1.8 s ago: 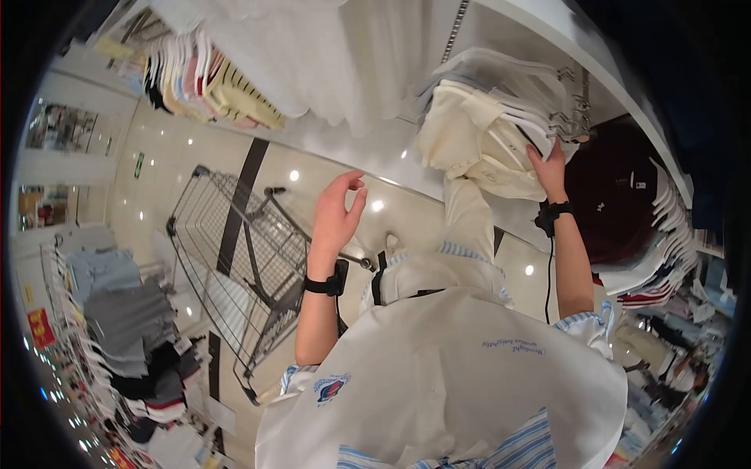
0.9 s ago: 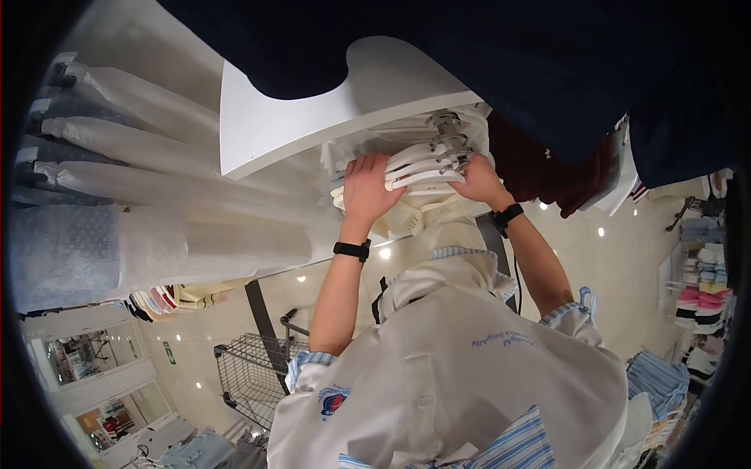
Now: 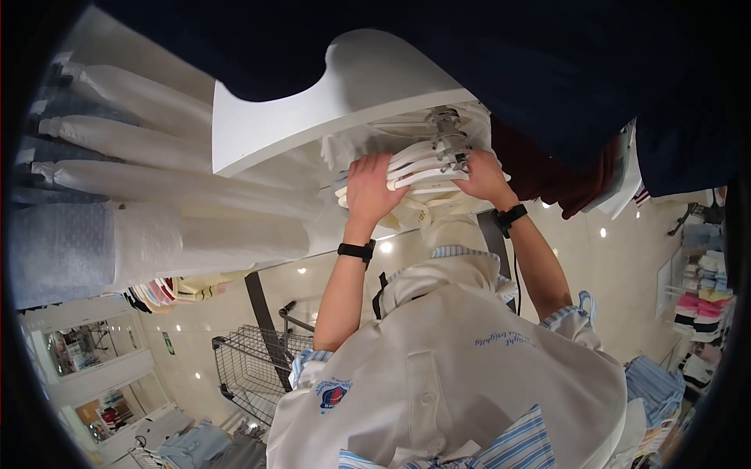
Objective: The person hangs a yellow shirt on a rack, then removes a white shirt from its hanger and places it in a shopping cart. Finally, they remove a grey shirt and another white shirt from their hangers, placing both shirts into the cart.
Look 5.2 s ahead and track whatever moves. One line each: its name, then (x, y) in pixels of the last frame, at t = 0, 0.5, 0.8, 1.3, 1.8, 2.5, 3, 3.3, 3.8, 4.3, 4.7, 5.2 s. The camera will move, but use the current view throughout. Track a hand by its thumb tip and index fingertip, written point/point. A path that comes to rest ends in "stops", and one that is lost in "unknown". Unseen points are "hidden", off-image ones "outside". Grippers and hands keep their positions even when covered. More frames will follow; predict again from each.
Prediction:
cream white shirt: (432, 211) (435, 208) (435, 207) (438, 221) (412, 229) (439, 224) (438, 213) (434, 210) (436, 208) (434, 211) (437, 215) (442, 216)
white hanger: (428, 181) (430, 179) (430, 179) (427, 191) (429, 175) (440, 184) (431, 180) (426, 178) (426, 180) (433, 178) (433, 169) (451, 184)
left hand: (405, 183)/(392, 158) (405, 183)/(391, 158) (405, 183)/(392, 157) (404, 212)/(380, 176) (362, 327)/(338, 317) (383, 321)/(365, 312) (372, 338)/(357, 337) (385, 336)/(370, 335) (374, 313)/(358, 309) (377, 307)/(362, 302) (382, 362)/(370, 361) (355, 344)/(342, 340)
right hand: (454, 180)/(457, 144) (452, 178)/(456, 157) (451, 175)/(455, 149) (451, 181)/(453, 157) (438, 178)/(438, 151) (457, 185)/(459, 156) (448, 184)/(446, 156) (445, 183)/(443, 155) (452, 182)/(451, 154) (447, 185)/(444, 156) (448, 174)/(445, 146) (469, 185)/(469, 175)

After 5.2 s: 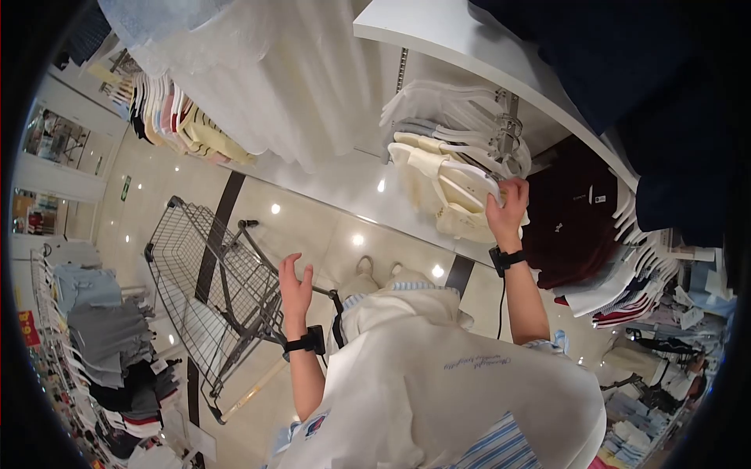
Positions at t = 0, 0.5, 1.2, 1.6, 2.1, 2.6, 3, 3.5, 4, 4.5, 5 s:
cream white shirt: (458, 203) (433, 219) (425, 298) (421, 303) (389, 368) (347, 390) (362, 366) (402, 317) (410, 285) (324, 267) (164, 247)
white hanger: (481, 183) (444, 226) (412, 317) (425, 365) (369, 443) outside outside (312, 401) (321, 356) (199, 370) (203, 450)
left hand: (309, 266)/(299, 255) (336, 241)/(335, 221) (412, 327)/(400, 315) (431, 379)/(413, 374) (367, 460)/(354, 459) outside outside (365, 399)/(340, 404) (363, 361)/(344, 364) (224, 372)/(216, 378) (211, 457)/(210, 442)
right hand: (493, 194)/(499, 184) (467, 248)/(465, 236) (438, 317)/(440, 304) (480, 351)/(476, 337) (441, 388)/(430, 389) (338, 440)/(332, 437) (340, 439)/(333, 433) (408, 441)/(391, 437) (397, 357)/(395, 346) (299, 341)/(271, 312) (88, 304)/(86, 309)

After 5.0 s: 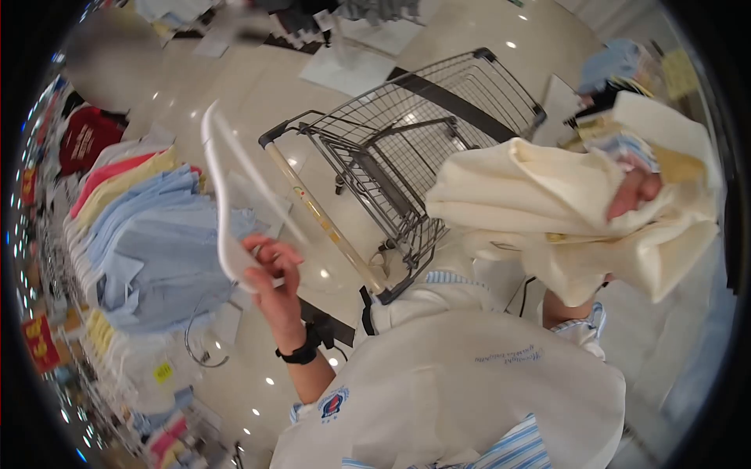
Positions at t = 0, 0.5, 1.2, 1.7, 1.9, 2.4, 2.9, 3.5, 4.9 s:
cream white shirt: (563, 211) (477, 134) (415, 161) stops
white hanger: (244, 229) (304, 374) (368, 328) (427, 202) (399, 252) (337, 246) (371, 243) (430, 362) (498, 434)
left hand: (245, 270)/(264, 235) (319, 390)/(307, 353) (410, 323)/(381, 299) (465, 210)/(439, 198) (442, 266)/(416, 247) (370, 266)/(359, 232) (355, 283)/(366, 260) (427, 394)/(441, 384) (428, 449)/(441, 442)
right hand: (653, 250)/(643, 192) (514, 90)/(495, 86) (469, 141)/(464, 145) (506, 142)/(504, 140) (500, 150)/(497, 146) (465, 164)/(457, 149) (402, 279)/(397, 250) (443, 424)/(449, 420) outside

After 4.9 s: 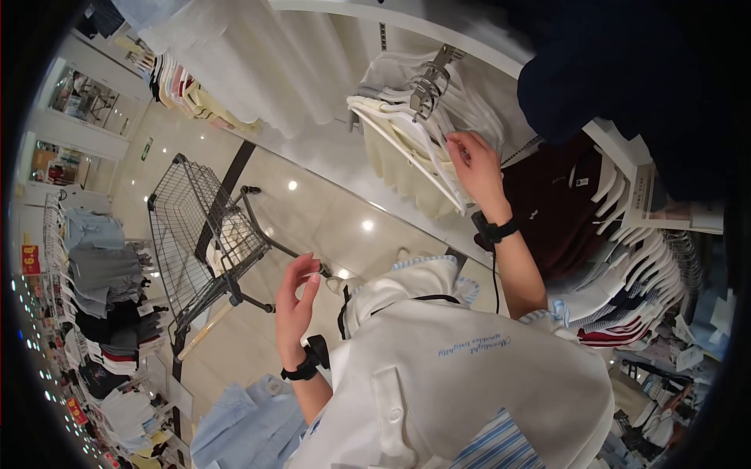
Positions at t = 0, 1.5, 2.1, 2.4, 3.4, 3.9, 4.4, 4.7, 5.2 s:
pale yellow shirt: (405, 170) (451, 327) (352, 326) (271, 284) (275, 213) (226, 237) (156, 155) (178, 189) (195, 243)
white hanger: (432, 123) (460, 316) (289, 347) (192, 300) (153, 139) (158, 192) (72, 173) (108, 211) (128, 255)
left hand: (317, 276)/(313, 256) (295, 324)/(300, 304) (215, 374)/(211, 359) (189, 375)/(181, 366) (204, 221)/(197, 213) (150, 225)/(147, 224) (132, 292)/(116, 284) (158, 331)/(149, 322) (157, 351)/(150, 342)
right hand: (451, 144)/(451, 139) (461, 349)/(468, 348) (246, 392)/(272, 370) (131, 328)/(147, 303) (136, 117)/(137, 129) (158, 226)/(141, 188) (81, 223)/(74, 197) (101, 253)/(94, 227) (126, 294)/(111, 270)

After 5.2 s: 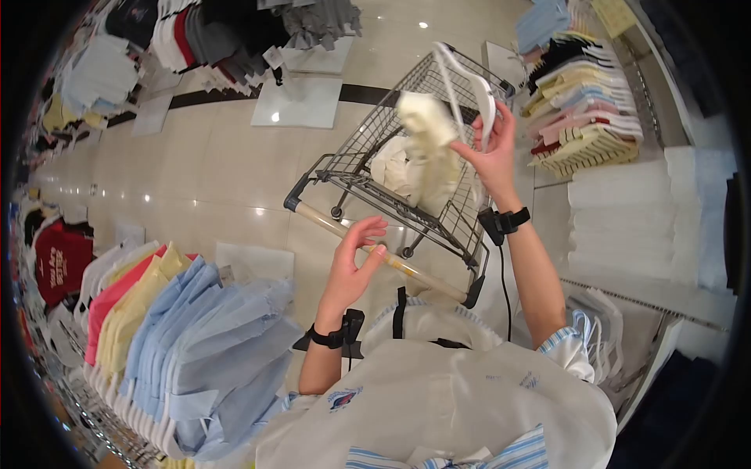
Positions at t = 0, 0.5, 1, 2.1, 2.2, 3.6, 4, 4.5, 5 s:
pale yellow shirt: (431, 143) (406, 169) stops
white hanger: (474, 103) (549, 293) (552, 393) (548, 432) (555, 433) (579, 358) stops
left hand: (385, 250)/(382, 219) (485, 258)/(495, 238) (544, 350)/(553, 339) (563, 384)/(569, 376) (571, 380)/(577, 373) (575, 366)/(581, 357) (573, 377)/(578, 367) (559, 392)/(565, 381) (558, 392)/(563, 381)
right hand: (455, 142)/(490, 103) (572, 318)/(575, 314) (568, 415)/(568, 412) (563, 457)/(563, 452) (561, 455)/(560, 452) (597, 386)/(600, 383) (601, 387)/(603, 386) (597, 381)/(603, 381) (596, 378)/(603, 378)

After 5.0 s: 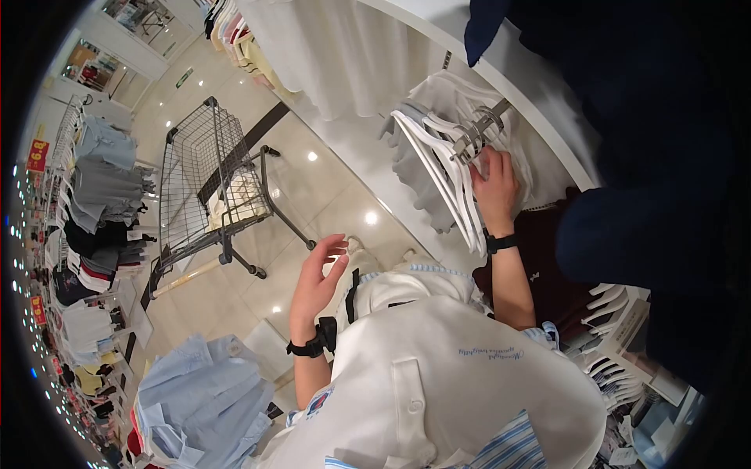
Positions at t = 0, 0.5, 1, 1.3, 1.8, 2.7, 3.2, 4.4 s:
grey shirt: (420, 179) (421, 189) (446, 225) (446, 247) (397, 341) (347, 371) (355, 397) (196, 300)
white hanger: (475, 152) (485, 161) (492, 214) (481, 258) (409, 358) (397, 431) (451, 416) (166, 251)
left hand: (347, 258)/(344, 237) (345, 261)/(342, 241) (366, 268)/(366, 248) (346, 278)/(349, 258) (274, 301)/(282, 286) (302, 378)/(303, 370) (286, 414)/(286, 409) (156, 326)/(134, 307)
right hand: (475, 164)/(485, 152) (490, 174)/(498, 157) (497, 231)/(506, 224) (482, 275)/(495, 272) (411, 370)/(421, 375) (416, 442)/(428, 437) (469, 438)/(484, 425) (185, 305)/(186, 284)

